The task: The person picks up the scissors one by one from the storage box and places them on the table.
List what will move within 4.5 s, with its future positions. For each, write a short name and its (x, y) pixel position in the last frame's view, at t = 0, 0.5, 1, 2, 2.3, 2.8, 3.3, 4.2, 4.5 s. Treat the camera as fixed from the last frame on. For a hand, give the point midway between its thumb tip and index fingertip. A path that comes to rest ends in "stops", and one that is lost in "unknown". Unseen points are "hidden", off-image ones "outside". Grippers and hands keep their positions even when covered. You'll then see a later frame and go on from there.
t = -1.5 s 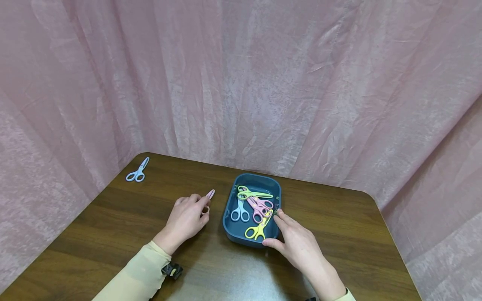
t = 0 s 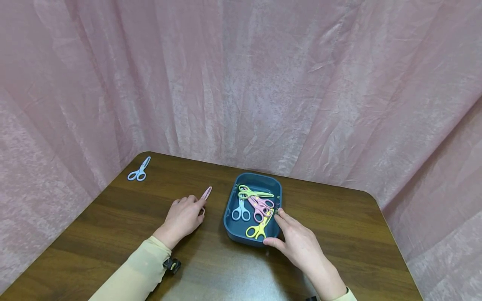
pink scissors: (204, 197) (203, 198) (203, 199) (196, 190) (192, 188) (186, 184) (179, 179) (166, 173) (164, 172)
left hand: (202, 210) (204, 216) (203, 218) (198, 208) (196, 205) (191, 198) (184, 192) (172, 185) (170, 184)

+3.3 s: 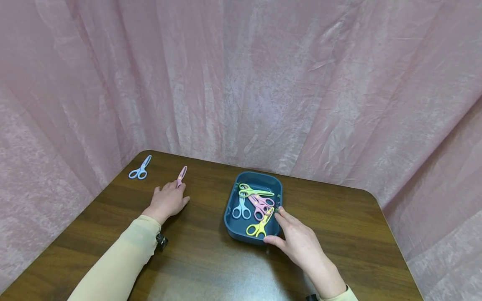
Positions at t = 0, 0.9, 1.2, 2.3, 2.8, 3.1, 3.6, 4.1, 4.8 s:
pink scissors: (180, 178) (167, 172) (165, 171) stops
left hand: (185, 191) (173, 184) (171, 183) (167, 181) (168, 175) (171, 176) (180, 178) (192, 180) (206, 184)

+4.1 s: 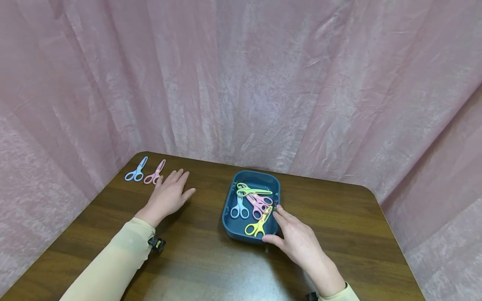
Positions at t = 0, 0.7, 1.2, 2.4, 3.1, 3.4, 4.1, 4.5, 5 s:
left hand: (189, 181) (203, 184) (211, 187) (238, 202) (246, 205) (249, 203) (254, 200) stops

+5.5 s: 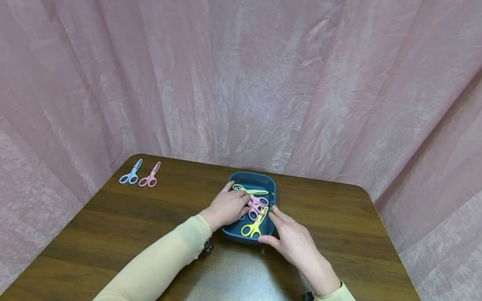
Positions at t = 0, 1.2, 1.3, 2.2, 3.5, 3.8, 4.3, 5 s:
light green scissors: (249, 191) (249, 194) (249, 195) (249, 195) (248, 193) (247, 193) (242, 195) (233, 195)
left hand: (248, 204) (244, 202) (244, 202) (245, 205) (246, 203) (244, 204) (240, 206) (232, 205)

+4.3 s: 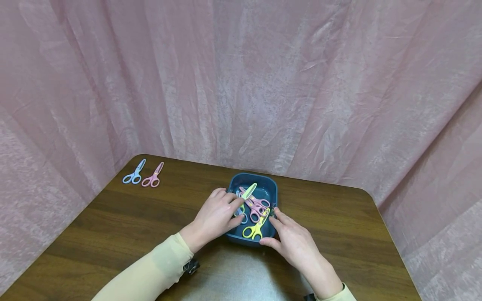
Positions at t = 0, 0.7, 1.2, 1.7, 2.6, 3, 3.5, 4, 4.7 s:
light green scissors: (244, 196) (235, 196) (227, 197) (218, 196) (205, 199) (199, 200) (196, 202) (195, 204) (194, 207)
left hand: (242, 208) (234, 207) (227, 206) (217, 203) (203, 207) (198, 208) (194, 211) (193, 214) (194, 220)

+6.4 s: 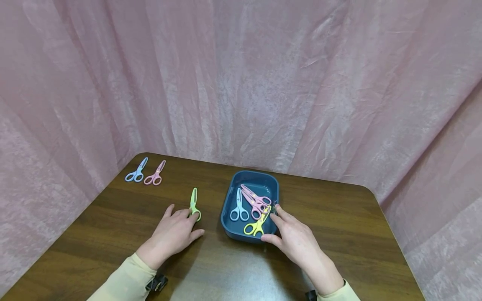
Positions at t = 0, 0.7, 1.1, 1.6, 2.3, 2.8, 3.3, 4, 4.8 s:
light green scissors: (193, 205) (188, 196) (183, 191) (180, 183) (175, 178) stops
left hand: (199, 224) (194, 213) (190, 207) (187, 197) (183, 192) (182, 192) (181, 191) (180, 191) (202, 187)

